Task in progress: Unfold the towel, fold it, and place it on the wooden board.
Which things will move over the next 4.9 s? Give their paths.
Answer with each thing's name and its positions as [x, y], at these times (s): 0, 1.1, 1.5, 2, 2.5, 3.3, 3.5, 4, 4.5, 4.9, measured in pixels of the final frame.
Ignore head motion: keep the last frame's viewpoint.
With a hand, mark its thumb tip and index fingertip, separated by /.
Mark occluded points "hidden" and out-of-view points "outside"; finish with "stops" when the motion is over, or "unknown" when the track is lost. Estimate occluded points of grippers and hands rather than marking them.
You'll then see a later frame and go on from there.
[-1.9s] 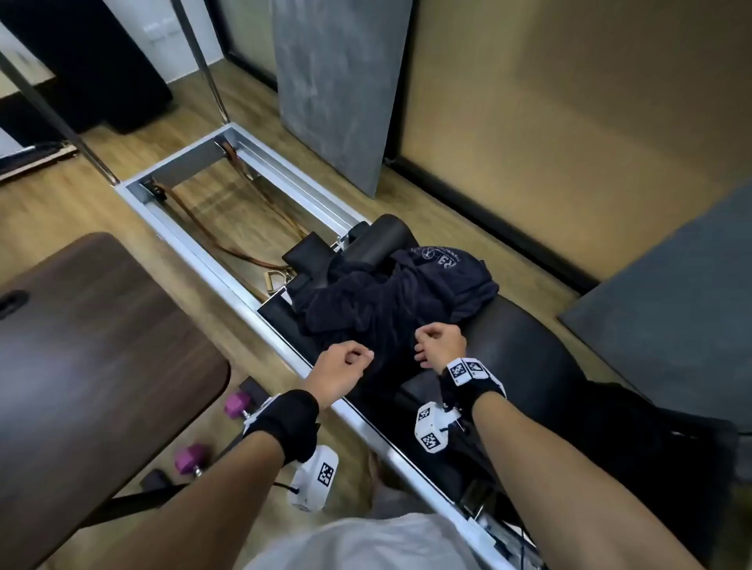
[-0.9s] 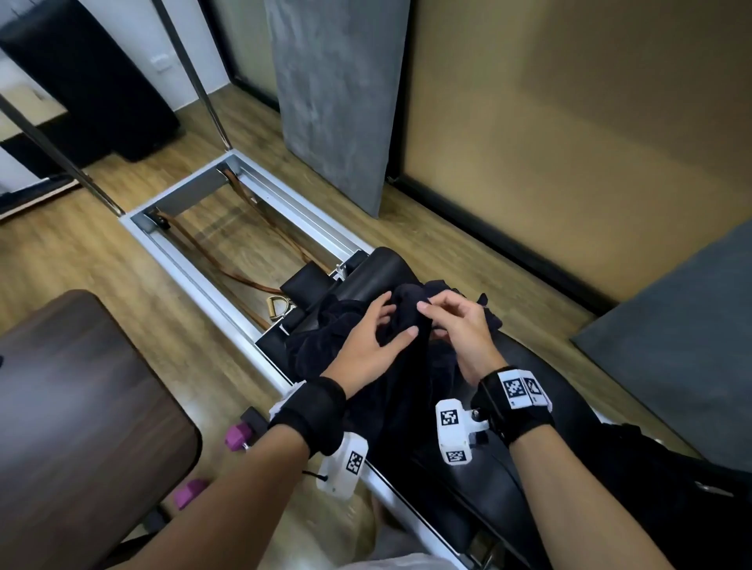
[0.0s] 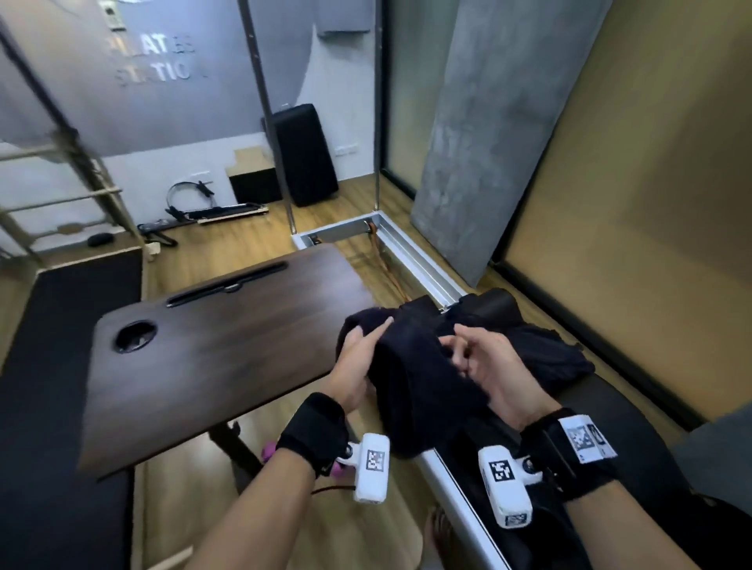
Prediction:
dark navy towel with white logo: [417, 378] [283, 433] [268, 452] [247, 438] [250, 412] [267, 349] [273, 343] [277, 339] [267, 337] [267, 339]
left hand: [393, 325]/[394, 320] [222, 335]/[219, 329] [212, 330]/[223, 335] [192, 337]/[196, 339] [108, 342]/[130, 347] [150, 291]/[158, 300] [170, 299]/[173, 302] [177, 291]/[175, 291] [205, 345]/[209, 347] [224, 393]/[213, 400]
right hand: [448, 334]/[449, 356] [307, 393]/[297, 362] [293, 376]/[279, 348] [282, 361]/[319, 350] [350, 326]/[353, 322] [316, 249]/[319, 254] [312, 260]/[315, 263] [298, 249]/[303, 250] [317, 310]/[318, 313] [348, 355]/[352, 349]

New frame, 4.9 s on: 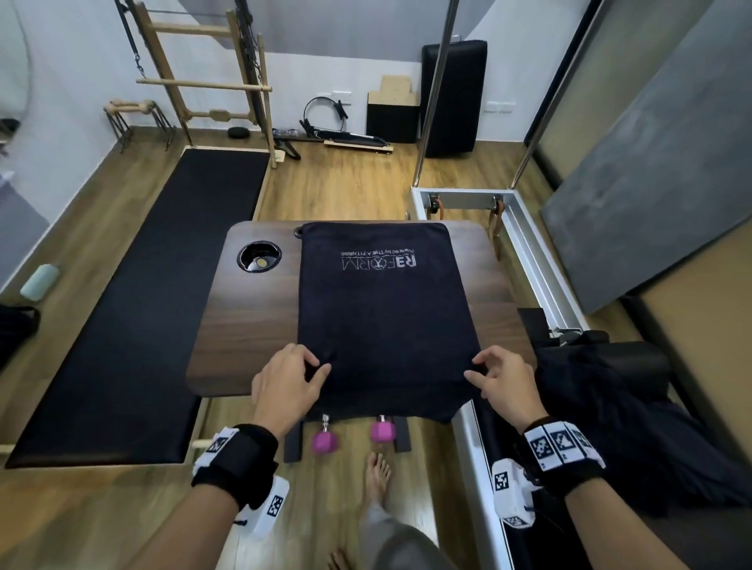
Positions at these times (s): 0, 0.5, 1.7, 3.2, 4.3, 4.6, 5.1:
dark navy towel with white logo: [385, 320] [386, 315] [381, 290] [386, 260] [378, 271] [376, 258] [382, 229]
left hand: [328, 363]/[315, 366] [343, 252]/[336, 260] [338, 328]/[315, 294] [316, 213]/[311, 211] [316, 225]/[310, 225] [305, 210]/[292, 203] [276, 174]/[270, 170]
right hand: [467, 373]/[475, 370] [433, 257]/[436, 262] [456, 326]/[461, 300] [452, 209]/[449, 202] [441, 227]/[442, 224] [446, 209]/[451, 197] [500, 190]/[511, 189]

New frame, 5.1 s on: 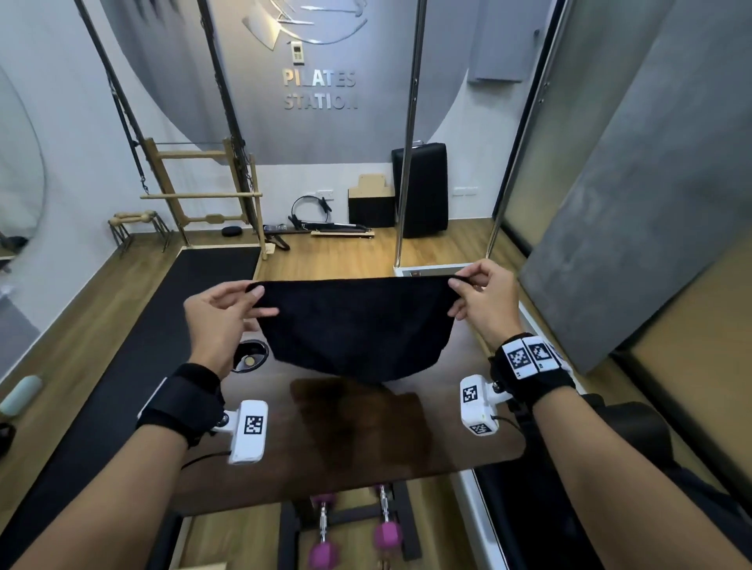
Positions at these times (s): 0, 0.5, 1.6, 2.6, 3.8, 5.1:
dark navy towel with white logo: [356, 326] [347, 352] [358, 372] [360, 390] stops
left hand: [259, 288]/[253, 284] [223, 265]/[217, 271] [235, 273]/[233, 279] [285, 397]/[274, 421] [311, 382]/[291, 359] [313, 443]/[306, 430]
right hand: [454, 283]/[462, 282] [481, 260]/[485, 260] [470, 253]/[471, 263] [423, 386]/[429, 404] [313, 304]/[316, 304] [409, 429]/[407, 423]

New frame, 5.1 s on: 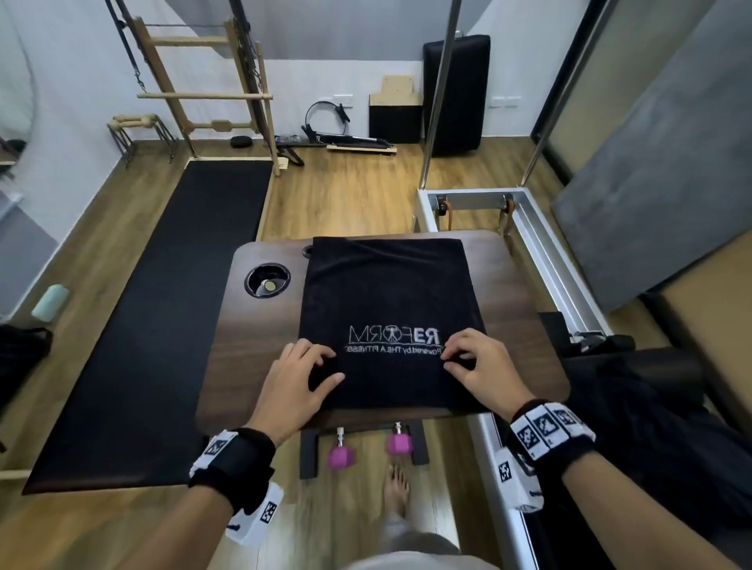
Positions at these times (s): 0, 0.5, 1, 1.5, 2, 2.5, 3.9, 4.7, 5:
dark navy towel with white logo: [391, 323] [394, 338] [396, 340] [405, 283] [407, 271] [407, 271] [402, 308] [369, 335] [371, 343]
left hand: [342, 376]/[335, 362] [334, 450]/[332, 397] [285, 367]/[297, 358] [220, 142]/[216, 133] [257, 151]/[257, 152] [276, 262]/[283, 266] [376, 297]/[363, 288] [388, 398]/[374, 355] [356, 439]/[363, 406]
right hand: [445, 367]/[443, 362] [499, 431]/[462, 383] [513, 346]/[515, 345] [605, 147]/[617, 148] [581, 153]/[573, 149] [543, 266]/[540, 271] [459, 284]/[452, 285] [407, 424]/[401, 393] [414, 438]/[405, 399]

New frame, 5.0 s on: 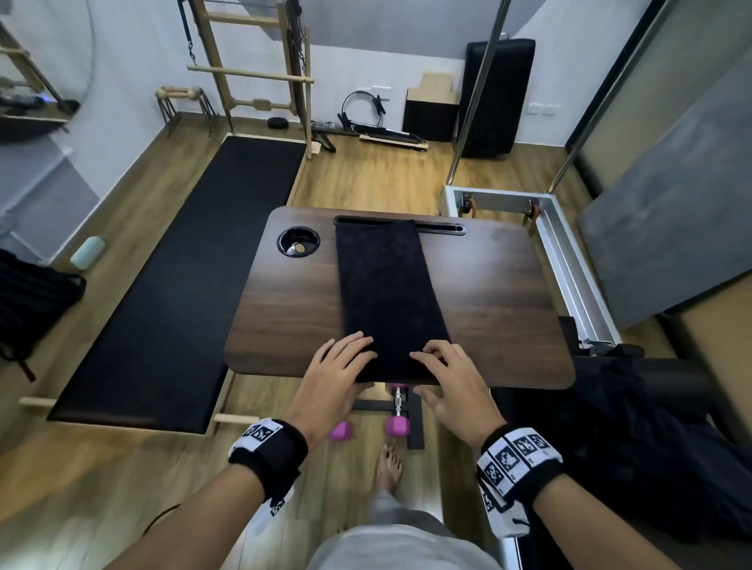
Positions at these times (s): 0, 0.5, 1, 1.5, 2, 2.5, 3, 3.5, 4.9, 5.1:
dark navy towel with white logo: [389, 301] [387, 301] [385, 293] [387, 291] [385, 283] [387, 281] [384, 276] [386, 270] [388, 242] [387, 245]
left hand: [365, 385]/[374, 356] [350, 348]/[355, 349] [348, 330]/[345, 330] [385, 351]/[376, 327] [368, 322]/[367, 331] [380, 322]/[370, 315] [364, 309]/[365, 305] [369, 305]/[366, 289] [361, 235]/[356, 237] [364, 238]/[358, 232]
right hand: [418, 391]/[414, 355] [423, 368]/[411, 349] [423, 365]/[413, 346] [426, 336]/[408, 335] [409, 329]/[406, 319] [414, 325]/[405, 316] [403, 329]/[400, 301] [409, 296]/[402, 290] [400, 257]/[397, 254] [403, 244]/[402, 249]

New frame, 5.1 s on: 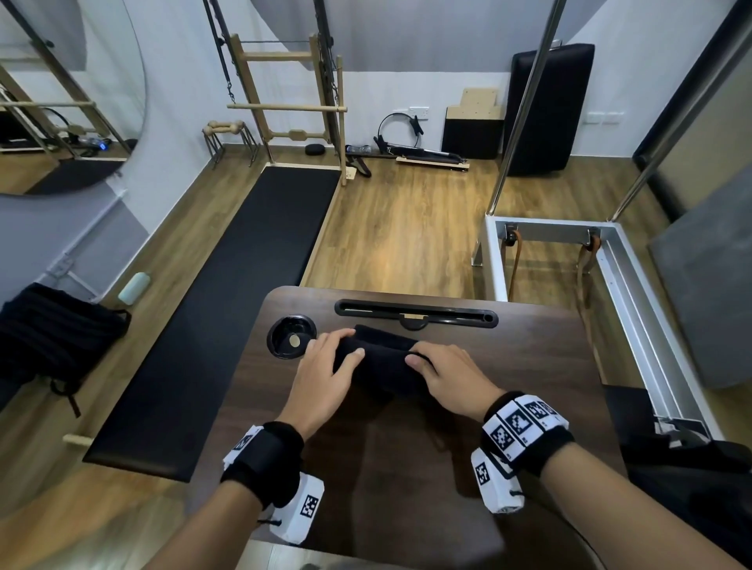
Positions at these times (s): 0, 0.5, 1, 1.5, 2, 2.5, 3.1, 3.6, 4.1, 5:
dark navy towel with white logo: [385, 361] [399, 346] [393, 342] [323, 305] [326, 308] [323, 307] [318, 304] [315, 302] [315, 302] hidden
left hand: [358, 349]/[355, 333] [377, 314]/[354, 329] [367, 311]/[344, 323] [283, 276]/[272, 284] [282, 283]/[277, 288] [282, 284]/[276, 290] [255, 270]/[258, 286] [363, 319]/[360, 332] [622, 479]/[602, 487] outside
right hand: [409, 356]/[408, 357] [427, 343]/[444, 333] [415, 342]/[440, 345] [340, 290]/[357, 296] [347, 295]/[359, 303] [343, 290]/[351, 308] [347, 290]/[357, 301] [403, 327]/[403, 341] [611, 507]/[590, 500] outside

